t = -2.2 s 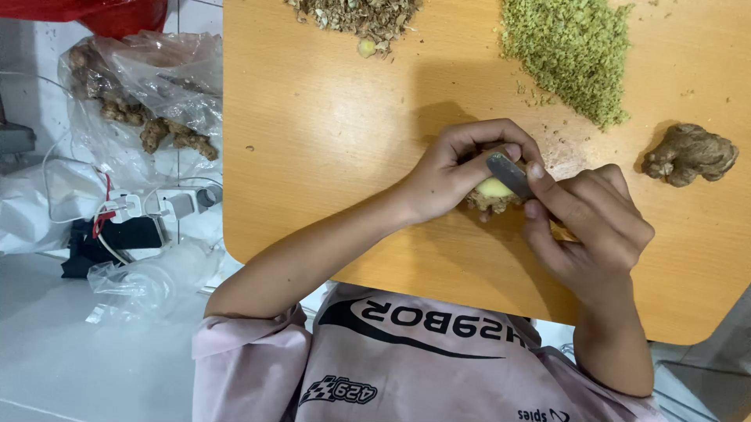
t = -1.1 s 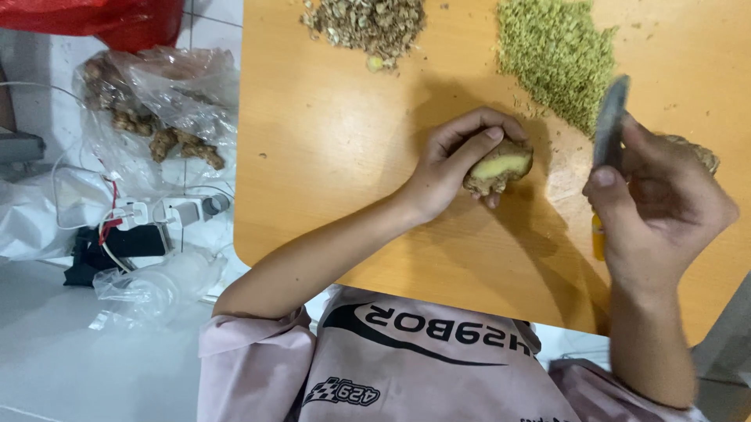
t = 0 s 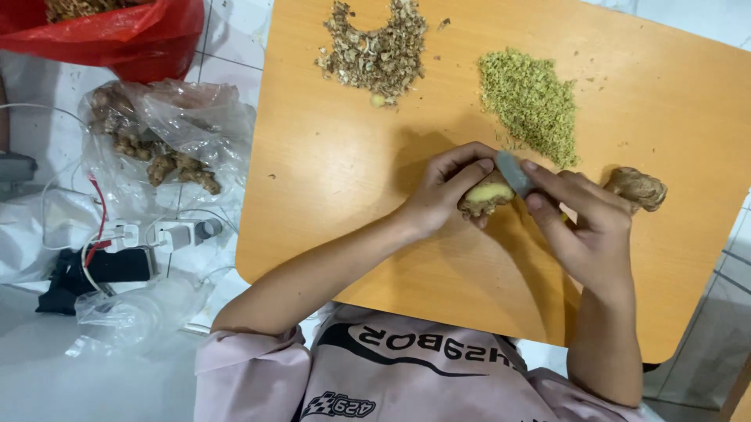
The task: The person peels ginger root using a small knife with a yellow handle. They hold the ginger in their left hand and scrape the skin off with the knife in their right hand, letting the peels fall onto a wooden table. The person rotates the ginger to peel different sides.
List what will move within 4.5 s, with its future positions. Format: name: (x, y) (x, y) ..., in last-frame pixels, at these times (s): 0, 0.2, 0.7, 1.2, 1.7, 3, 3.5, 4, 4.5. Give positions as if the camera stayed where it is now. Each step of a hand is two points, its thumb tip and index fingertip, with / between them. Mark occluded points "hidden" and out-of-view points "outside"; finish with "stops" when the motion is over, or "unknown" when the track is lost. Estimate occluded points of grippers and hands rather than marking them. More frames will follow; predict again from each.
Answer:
small knife with yellow handle: (540, 205) (532, 209) (521, 206) (519, 209) (517, 208) (544, 178) (494, 61) (534, 122) (560, 191)
partly peeled ginger piece: (486, 196) (483, 196) (479, 197) (479, 200) (480, 201) (497, 195) (500, 178) (505, 166) (514, 183)
left hand: (488, 169)/(504, 166) (493, 167)/(508, 166) (489, 166)/(505, 170) (495, 170)/(507, 168) (496, 171)/(505, 164) (498, 163)/(511, 152) (503, 144)/(516, 144) (498, 154)/(511, 135) (507, 157)/(527, 144)
right hand: (527, 201)/(529, 166) (524, 205)/(527, 185) (513, 202)/(512, 181) (509, 206)/(506, 185) (507, 210)/(504, 189) (542, 169)/(541, 142) (468, 64)/outside (524, 121)/(520, 64) (554, 192)/(563, 154)

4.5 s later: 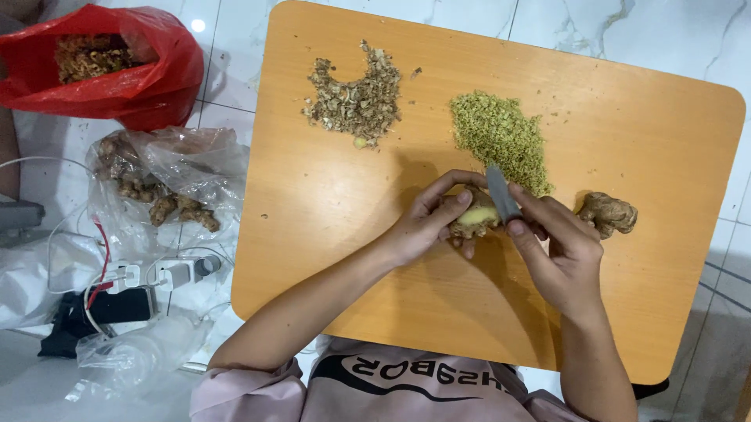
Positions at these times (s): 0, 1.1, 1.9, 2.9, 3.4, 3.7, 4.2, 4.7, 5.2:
small knife with yellow handle: (514, 223) (503, 221) (504, 222) (507, 224) (504, 225) (502, 226) stops
left hand: (467, 194)/(486, 181) (466, 195)/(478, 185) (464, 199)/(477, 187) (466, 200)/(480, 186) (466, 203)/(480, 191) (468, 206)/(481, 194) (465, 203)/(479, 189) (451, 187)/(475, 182) (454, 189)/(475, 185)
right hand: (510, 224)/(513, 191) (500, 218)/(497, 191) (500, 218)/(496, 191) (496, 227)/(502, 198) (495, 228)/(498, 198) (492, 230)/(495, 200) (493, 223)/(496, 192) (497, 221)/(489, 196) (496, 223)/(488, 198)

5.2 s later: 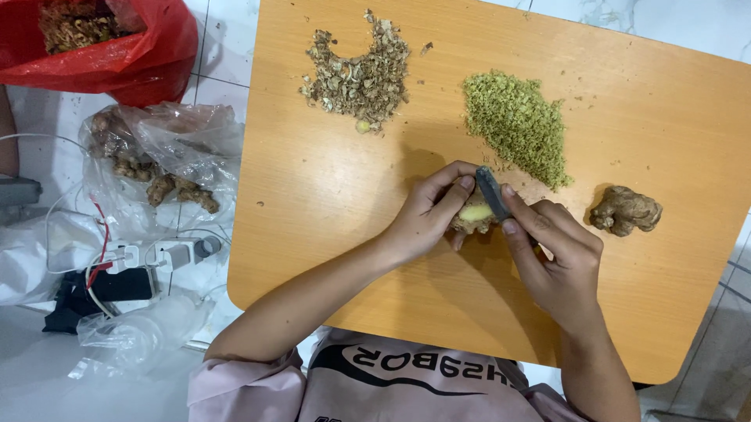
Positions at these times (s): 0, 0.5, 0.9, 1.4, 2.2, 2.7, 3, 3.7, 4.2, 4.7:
right hand: (511, 220)/(504, 194) (509, 217)/(501, 190) (514, 217)/(511, 188) (510, 218)/(507, 193) (507, 217)/(501, 191) (504, 227)/(503, 198) (508, 219)/(506, 195) (504, 226)/(497, 197) (501, 231)/(494, 208) (501, 220)/(495, 195)

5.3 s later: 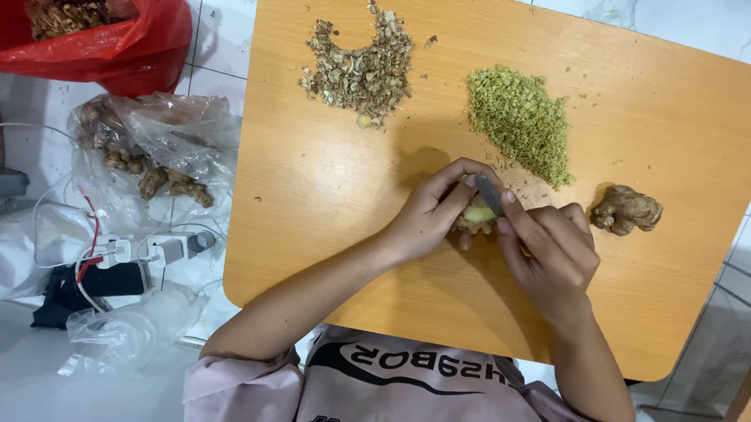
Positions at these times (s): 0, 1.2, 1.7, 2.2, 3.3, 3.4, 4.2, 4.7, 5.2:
small knife with yellow handle: (510, 223) (507, 240) (520, 133) (433, 96) (547, 240) (542, 242) stops
partly peeled ginger piece: (476, 215) (483, 200) (493, 214) (495, 208) (499, 191) (498, 197) (505, 204) stops
left hand: (468, 181)/(495, 179) (463, 168)/(489, 170) (486, 183)/(503, 188) (488, 182)/(507, 174) (509, 217)/(515, 150) (513, 222)/(517, 155) (508, 216)/(525, 176) (509, 223)/(528, 179) (510, 224)/(526, 180)
right hand: (506, 212)/(506, 192) (510, 233)/(506, 226) (487, 133)/(499, 68) (385, 100)/(374, 18) (548, 209)/(555, 170) (546, 211)/(554, 173) (548, 221)/(559, 183) (548, 217)/(562, 179) (548, 219)/(561, 185)

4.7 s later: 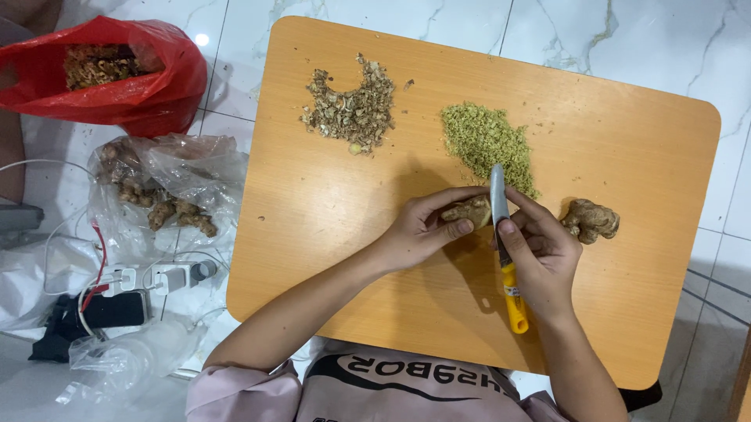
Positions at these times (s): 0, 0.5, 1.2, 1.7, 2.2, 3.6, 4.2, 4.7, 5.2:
small knife with yellow handle: (505, 249) (503, 249) (503, 249) (503, 247) (502, 247) (508, 243) (522, 242) (408, 135) (506, 188)
partly peeled ginger piece: (469, 212) (469, 213) (472, 214) (471, 216) (472, 219) (479, 223) (465, 201) (464, 211) (378, 145)
left hand: (471, 226)/(484, 191) (472, 228)/(483, 192) (475, 233)/(484, 195) (476, 232)/(485, 197) (474, 237)/(486, 203) (483, 241)/(487, 205) (458, 195)/(472, 173) (460, 210)/(471, 187) (383, 159)/(374, 123)
right hand: (505, 222)/(512, 191) (505, 225)/(512, 196) (504, 226)/(512, 197) (504, 223)/(513, 195) (504, 222)/(511, 193) (503, 219)/(517, 187) (522, 213)/(537, 179) (357, 124)/(356, 75) (540, 91)/(454, 100)

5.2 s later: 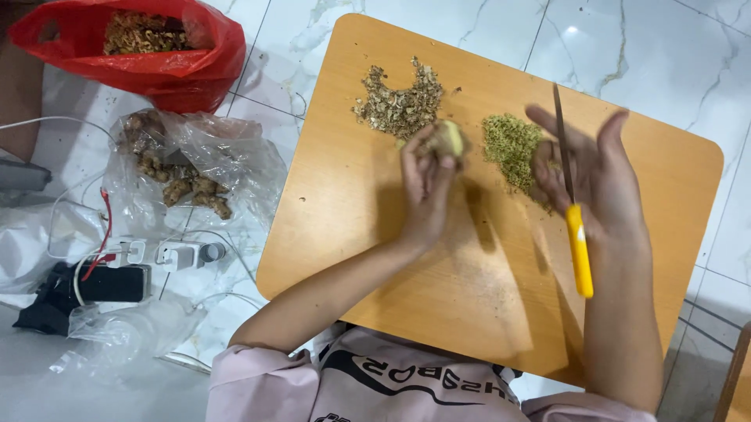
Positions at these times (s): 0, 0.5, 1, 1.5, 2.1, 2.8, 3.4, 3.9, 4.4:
small knife with yellow handle: (571, 196) (550, 251) (549, 260) (542, 268) (537, 267) (533, 266) stops
partly peeled ginger piece: (445, 142) (474, 155) (517, 215) (510, 206) (508, 201) (503, 206) (503, 207) (503, 214) (505, 215)
left hand: (452, 155)/(441, 121) (487, 168)/(470, 130) (511, 212)/(529, 194) (514, 210)/(529, 181) (503, 192)/(524, 175) (484, 179)/(525, 183) (486, 181)/(523, 186) (486, 191)/(519, 194) (492, 191)/(524, 197)
right hand: (627, 110)/(527, 109) (549, 221)/(552, 184) (550, 232)/(560, 199) (538, 237)/(547, 209) (533, 239)/(543, 211) stops

